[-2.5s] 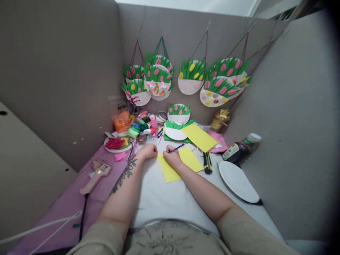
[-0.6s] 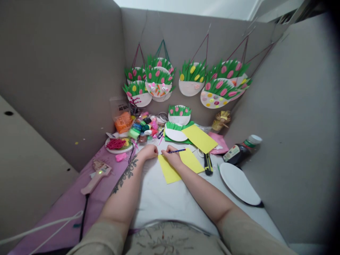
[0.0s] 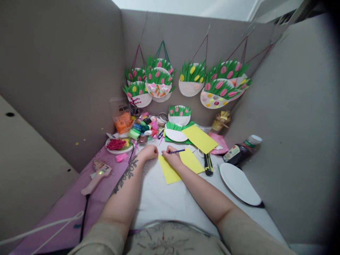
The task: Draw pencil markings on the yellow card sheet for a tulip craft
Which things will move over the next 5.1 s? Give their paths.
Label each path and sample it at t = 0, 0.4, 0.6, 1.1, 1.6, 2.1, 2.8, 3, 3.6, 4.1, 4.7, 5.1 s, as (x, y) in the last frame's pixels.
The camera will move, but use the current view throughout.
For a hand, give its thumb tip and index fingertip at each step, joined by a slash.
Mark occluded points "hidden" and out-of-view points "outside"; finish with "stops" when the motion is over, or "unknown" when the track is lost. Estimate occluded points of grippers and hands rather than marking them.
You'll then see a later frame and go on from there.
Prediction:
right hand: (164, 151)/(169, 155) (165, 152)/(169, 155) (165, 152)/(170, 155) (168, 147)/(172, 150) (166, 151)/(172, 154) (166, 151)/(172, 154) (167, 153)/(172, 155) (167, 153)/(172, 155) (170, 154)/(173, 155) (170, 150)/(174, 153) (171, 152)/(174, 153) (171, 153)/(174, 154)

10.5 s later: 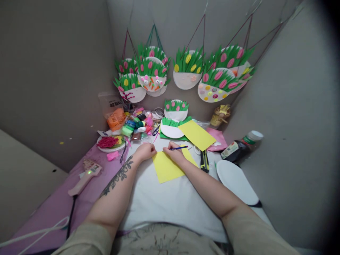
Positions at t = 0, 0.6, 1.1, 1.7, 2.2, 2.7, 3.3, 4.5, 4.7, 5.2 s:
dark blue pencil: (177, 148) (178, 147) (184, 147) (189, 148) (195, 144) (171, 158) (168, 158) (178, 144) (175, 146) (178, 146)
left hand: (155, 152)/(154, 153) (155, 152)/(154, 153) (155, 153)/(154, 153) (155, 155)/(155, 153) (155, 156)/(158, 156) (156, 158)/(160, 153) stops
right hand: (165, 148)/(170, 151) (165, 149)/(170, 152) (173, 141)/(174, 143) (189, 147)/(188, 145) (193, 138)/(194, 136) (168, 152)/(169, 150) (165, 154)/(165, 153) (170, 139)/(168, 138) (168, 142)/(167, 146) (165, 147)/(170, 150)

